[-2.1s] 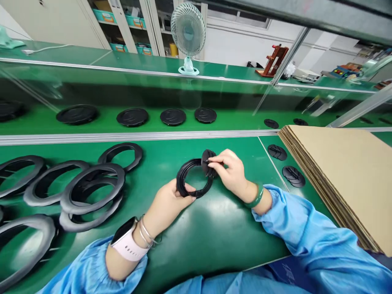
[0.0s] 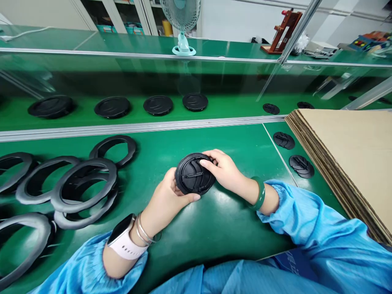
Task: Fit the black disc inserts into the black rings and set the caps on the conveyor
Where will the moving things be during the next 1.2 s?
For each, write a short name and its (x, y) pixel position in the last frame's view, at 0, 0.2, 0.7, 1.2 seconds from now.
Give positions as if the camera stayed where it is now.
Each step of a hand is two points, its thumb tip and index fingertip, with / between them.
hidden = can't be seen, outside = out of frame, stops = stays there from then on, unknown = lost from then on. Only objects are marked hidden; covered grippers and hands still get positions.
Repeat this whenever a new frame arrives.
left hand: (200, 193)/(187, 170) (194, 182)/(189, 170) stops
right hand: (201, 161)/(199, 156) (198, 165)/(200, 163) (197, 166)/(203, 165) (193, 184)/(195, 168)

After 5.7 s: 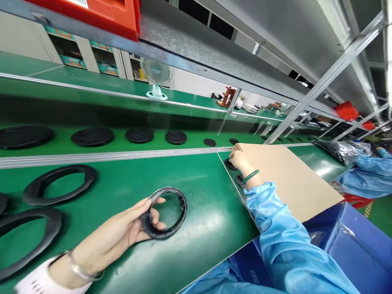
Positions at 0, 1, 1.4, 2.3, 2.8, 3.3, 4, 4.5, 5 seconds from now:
black plastic ring: (165, 213) (150, 198) (156, 200) (161, 204) (161, 204) (162, 205) stops
black disc insert: (231, 164) (182, 183) (185, 177) (163, 204) stops
left hand: (153, 201)/(161, 203) (150, 198)/(158, 200) (161, 211)/(154, 205) (165, 219)/(158, 202) (163, 219)/(158, 200) (163, 220)/(157, 205) stops
right hand: (229, 156)/(231, 157) (180, 183)/(179, 179) (184, 176)/(183, 175) (166, 204)/(163, 205) (168, 206)/(163, 207) (165, 206)/(164, 206) (167, 205)/(165, 206) (167, 205)/(163, 207) (168, 203)/(159, 201)

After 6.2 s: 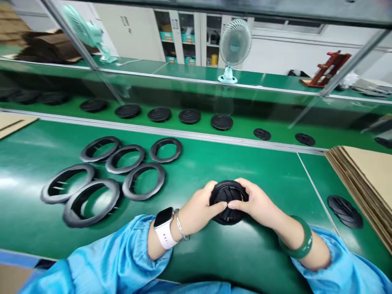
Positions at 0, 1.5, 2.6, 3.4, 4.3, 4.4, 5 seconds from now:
black plastic ring: (228, 203) (238, 123) stops
black disc insert: (228, 203) (238, 123) stops
black plastic ring: (166, 150) (225, 189) (227, 191) (226, 191) (229, 192) stops
black disc insert: (262, 134) (254, 131) (234, 191) (231, 192) stops
left hand: (227, 204)/(224, 192) (221, 205)/(223, 199) (227, 210)/(219, 188) (228, 211)/(219, 192) stops
right hand: (227, 205)/(228, 189) (253, 131)/(253, 129) (234, 195)/(229, 192) (229, 195)/(226, 193) (230, 196)/(229, 195) (230, 195)/(229, 195) (233, 198)/(225, 184)

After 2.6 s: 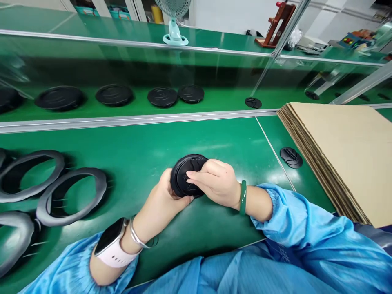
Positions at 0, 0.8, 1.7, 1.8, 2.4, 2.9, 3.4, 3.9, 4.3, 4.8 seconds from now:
black plastic ring: (189, 176) (189, 176) (191, 176) (191, 176) (193, 176) (190, 176) (189, 180) (181, 181) (199, 91) (196, 96)
black disc insert: (190, 176) (190, 176) (192, 176) (192, 176) (193, 176) (190, 175) (189, 180) (181, 181) (199, 90) (196, 95)
black disc insert: (253, 103) (253, 103) (253, 103) (253, 103) (253, 103) (253, 103) (253, 103) (253, 103) (253, 103) (226, 104)
left hand: (194, 194)/(182, 175) (195, 195)/(183, 178) (196, 195)/(184, 177) (196, 195)/(184, 177) (196, 196)/(185, 177) (194, 192)/(181, 168) (189, 180)/(186, 172) (183, 175)/(181, 168) (185, 182)/(186, 171) (121, 200)/(114, 186)
right hand: (193, 178)/(188, 177) (191, 180)/(189, 178) (192, 180)/(192, 179) (191, 180)/(192, 178) (198, 180)/(187, 168) (198, 163)/(195, 158) (194, 168)/(202, 165) (186, 171)/(192, 159) (202, 104)/(203, 95) (231, 104)/(236, 106)

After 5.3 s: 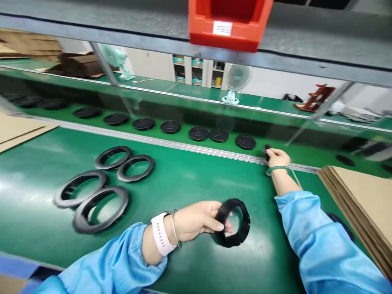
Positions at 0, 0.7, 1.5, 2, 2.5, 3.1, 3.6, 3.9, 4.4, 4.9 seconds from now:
black plastic ring: (232, 222) (221, 196) (223, 200) (223, 201) (221, 199) (222, 201) (224, 199) (222, 200) stops
black disc insert: (268, 153) (247, 191) (237, 198) (237, 200) (236, 199) (236, 199) (237, 198) (233, 199) (233, 200) (232, 196)
left hand: (227, 234)/(231, 218) (220, 204)/(224, 203) (227, 220)/(218, 199) (227, 220)/(218, 200) (226, 219)/(216, 199) (225, 220)/(216, 199) (226, 217)/(217, 196) (225, 218)/(217, 196) (226, 219)/(217, 197) (225, 216)/(215, 193)
right hand: (268, 148)/(268, 151) (242, 191)/(241, 187) (232, 204)/(228, 201) (230, 205)/(228, 206) (229, 204)/(227, 205) (228, 205)/(223, 192) (233, 197)/(236, 182) (227, 203)/(228, 203) (226, 203)/(226, 206) (233, 192)/(232, 190)

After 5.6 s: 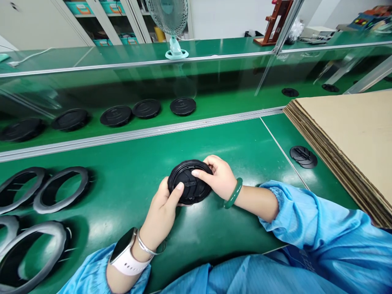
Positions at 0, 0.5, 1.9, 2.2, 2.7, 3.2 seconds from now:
black plastic ring: (190, 182) (189, 185) (192, 185) (192, 185) (192, 184) (189, 192)
black disc insert: (190, 182) (189, 185) (192, 185) (192, 186) (192, 185) (189, 192)
left hand: (182, 183)/(183, 175) (181, 178)/(182, 176) (187, 177)/(186, 177) (189, 176)/(185, 179) (182, 177)/(185, 172) (185, 182)/(181, 173)
right hand: (192, 172)/(203, 173) (192, 178)/(191, 170) (197, 176)/(194, 171) (196, 177)/(195, 171) (194, 177)/(192, 171) (193, 185)/(187, 176)

